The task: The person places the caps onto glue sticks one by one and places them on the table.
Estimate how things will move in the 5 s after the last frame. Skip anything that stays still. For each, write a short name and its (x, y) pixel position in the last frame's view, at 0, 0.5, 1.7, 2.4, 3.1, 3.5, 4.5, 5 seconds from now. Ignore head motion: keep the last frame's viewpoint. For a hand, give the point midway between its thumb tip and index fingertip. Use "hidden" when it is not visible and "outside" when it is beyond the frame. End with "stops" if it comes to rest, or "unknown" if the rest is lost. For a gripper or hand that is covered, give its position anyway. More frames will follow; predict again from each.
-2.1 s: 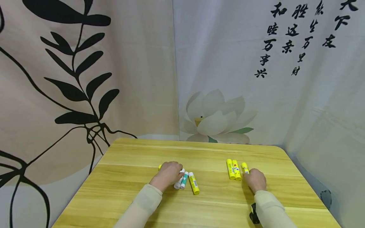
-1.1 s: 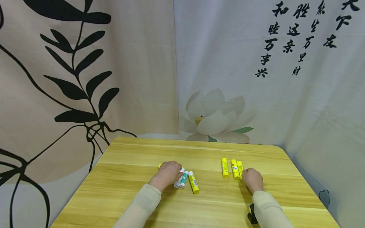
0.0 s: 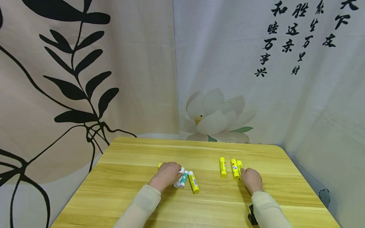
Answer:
left hand: (178, 174) (177, 174) (175, 173) (171, 171) (168, 170) (166, 170) (161, 166) (159, 165)
right hand: (242, 171) (242, 170) (234, 167) (218, 166) (207, 173) (201, 176) (192, 185) (195, 186)

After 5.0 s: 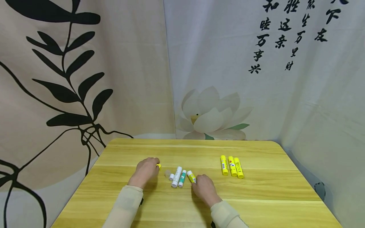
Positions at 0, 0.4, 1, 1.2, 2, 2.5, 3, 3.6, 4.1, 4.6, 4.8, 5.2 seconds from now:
yellow glue stick with white label: (193, 179) (194, 178) (196, 179) (197, 180) (198, 179) stops
left hand: (156, 166) (156, 166) (157, 166) (158, 167) (159, 168) (158, 167) (157, 168) (158, 167) (160, 168) (163, 167) (164, 167) (166, 168)
right hand: (193, 184) (195, 183) (196, 183) (196, 183) (198, 183) stops

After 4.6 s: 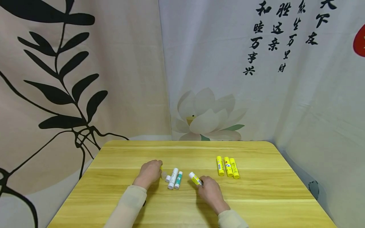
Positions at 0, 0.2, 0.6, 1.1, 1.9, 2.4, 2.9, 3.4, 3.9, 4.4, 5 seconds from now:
yellow glue stick with white label: (197, 180) (196, 180) (196, 180) (197, 179) (197, 178) (195, 177) (194, 177) (194, 177) (193, 177) stops
yellow glue stick cap: hidden hidden hidden (170, 168) (177, 168) (181, 168) (184, 169) stops
left hand: (159, 169) (160, 169) (163, 169) (168, 170) (175, 167) (180, 167) (182, 167) (183, 168) (184, 169) (186, 170) (185, 167)
right hand: (196, 183) (196, 183) (196, 183) (197, 182) (196, 181) (195, 179) (194, 179) (193, 179) (193, 180) (192, 179) (190, 178)

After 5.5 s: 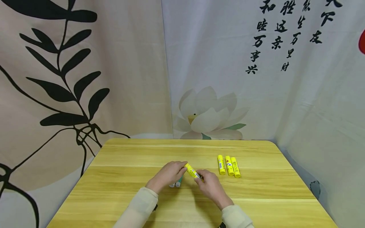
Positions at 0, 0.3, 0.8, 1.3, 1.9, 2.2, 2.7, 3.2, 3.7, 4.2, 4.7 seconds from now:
yellow glue stick with white label: (193, 172) (194, 172) (198, 171) (201, 170) (204, 169) (207, 168) (212, 167) (218, 165) (222, 163) (228, 163) (234, 162)
yellow glue stick cap: (188, 167) (190, 167) (194, 165) (197, 164) (200, 163) (204, 162) (208, 160) (214, 158) (219, 157) (225, 157) (231, 155)
left hand: (185, 166) (185, 168) (183, 172) (179, 173) (176, 172) (175, 173) (175, 172) (175, 172) (173, 172) stops
right hand: (192, 176) (194, 176) (198, 174) (200, 174) (203, 173) (206, 172) (211, 170) (217, 168) (222, 166) (227, 166) (233, 165)

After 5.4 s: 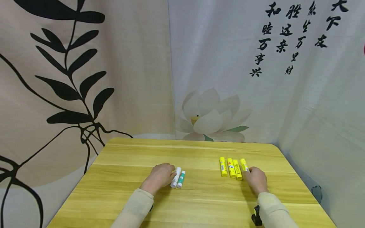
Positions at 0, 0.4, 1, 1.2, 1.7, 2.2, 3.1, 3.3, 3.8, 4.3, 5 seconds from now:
left hand: (173, 173) (173, 173) (172, 172) (172, 173) (172, 173) (170, 173) (164, 171) (164, 171) (164, 171) (164, 169) (162, 167)
right hand: (244, 172) (246, 174) (243, 174) (244, 172) (245, 171) (246, 171) (242, 167) (240, 166) (230, 163) (221, 163) (208, 169)

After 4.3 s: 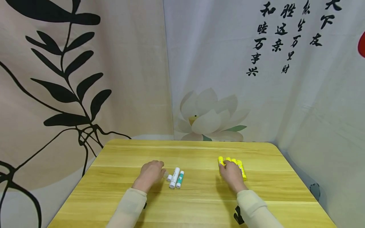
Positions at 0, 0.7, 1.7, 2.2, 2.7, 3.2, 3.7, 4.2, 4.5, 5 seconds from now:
teal and white glue stick: (180, 179) (180, 179) (180, 179) (180, 179) (181, 178) (181, 177) (183, 177) (184, 177) (186, 177) (190, 175)
left hand: (162, 170) (160, 167) (161, 171) (161, 171) (162, 172) (162, 172) (164, 172) (165, 175) (166, 177) (167, 178)
right hand: (220, 163) (206, 168) (188, 175) (183, 178) (180, 182) (179, 182) (180, 183) (184, 184) (186, 184) (188, 181)

